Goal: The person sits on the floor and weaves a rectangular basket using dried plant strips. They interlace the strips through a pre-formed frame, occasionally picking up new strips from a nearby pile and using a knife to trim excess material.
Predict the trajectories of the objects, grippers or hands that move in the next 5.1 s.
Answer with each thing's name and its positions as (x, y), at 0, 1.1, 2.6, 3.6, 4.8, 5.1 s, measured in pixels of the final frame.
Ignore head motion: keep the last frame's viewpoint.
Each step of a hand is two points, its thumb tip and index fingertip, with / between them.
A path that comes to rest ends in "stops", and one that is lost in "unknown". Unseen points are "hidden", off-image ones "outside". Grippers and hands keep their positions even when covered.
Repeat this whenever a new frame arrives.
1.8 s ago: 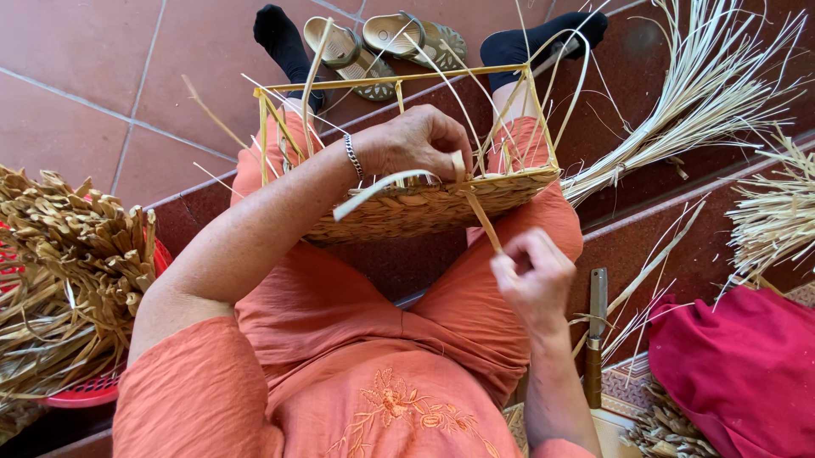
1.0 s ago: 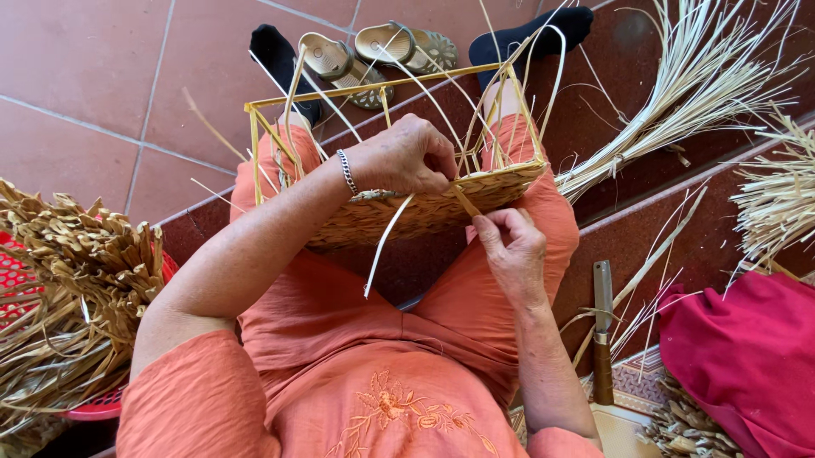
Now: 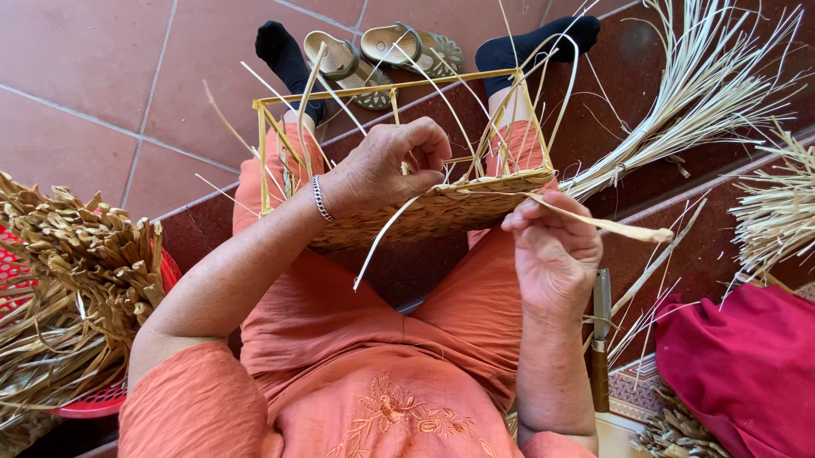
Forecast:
tan dried plant strip: (586, 219) (458, 170) (475, 204) (478, 202) (474, 203) (460, 197)
left hand: (440, 175)/(440, 157) (462, 174)/(461, 159) (453, 182)/(467, 183) (456, 180)/(455, 178) (459, 193)/(462, 149) (459, 183)/(470, 171)
right hand: (541, 231)/(546, 205) (460, 214)/(463, 192) (506, 233)/(508, 242) (486, 208)/(500, 215) (490, 220)/(483, 240) (494, 200)/(478, 197)

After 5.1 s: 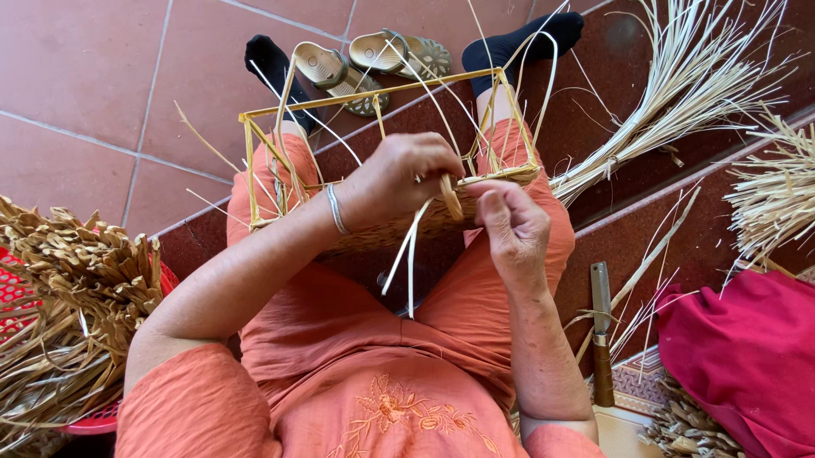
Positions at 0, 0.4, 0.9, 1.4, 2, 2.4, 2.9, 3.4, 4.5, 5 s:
tan dried plant strip: (451, 197) (439, 167) (446, 160) (462, 191) (488, 224) (475, 206) (489, 215) (463, 138) (456, 165) (482, 198)
left hand: (449, 184)/(459, 171) (450, 181)/(450, 164) (458, 185)/(464, 162) (456, 175)/(460, 170) (449, 202)/(451, 185) (447, 198)/(456, 189) (444, 169)/(470, 146) (449, 172)/(460, 160) (475, 176)/(483, 159) (468, 178)/(469, 178)
right hand: (485, 198)/(469, 197) (462, 209)/(464, 191) (465, 201)/(469, 191) (481, 215)/(482, 218) (492, 237)/(501, 215) (488, 219)/(496, 221) (508, 215)/(498, 219) (467, 178)/(463, 193) (472, 193)/(481, 187) (505, 214)/(509, 222)

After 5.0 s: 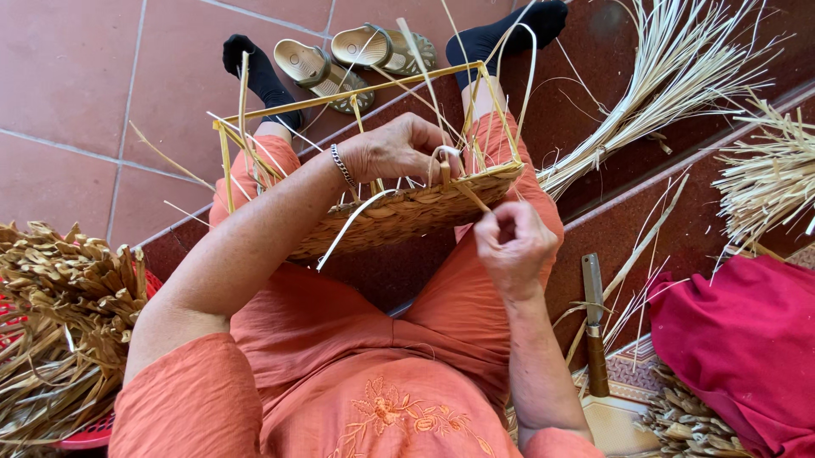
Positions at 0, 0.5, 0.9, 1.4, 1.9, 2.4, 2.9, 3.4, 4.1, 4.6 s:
tan dried plant strip: (470, 195) (474, 196) (475, 198) (497, 218) (456, 178) (452, 163) (457, 165) (455, 176) (483, 207) (475, 196)
left hand: (455, 175)/(456, 175) (460, 159)/(460, 168) (460, 156)/(463, 167) (442, 132)/(457, 148) (450, 187)/(455, 153) (454, 161)/(450, 154) (462, 175)/(464, 161) (458, 181)/(466, 163) (444, 181)/(461, 178) (447, 191)/(454, 180)
right hand: (494, 210)/(499, 218) (477, 209)/(490, 201) (479, 209)/(496, 219) (491, 217)/(491, 199) (472, 183)/(468, 197) (462, 200)/(463, 185) (459, 192)/(466, 184) (457, 185)/(463, 188) (508, 235)/(517, 223) (485, 204)/(496, 213)

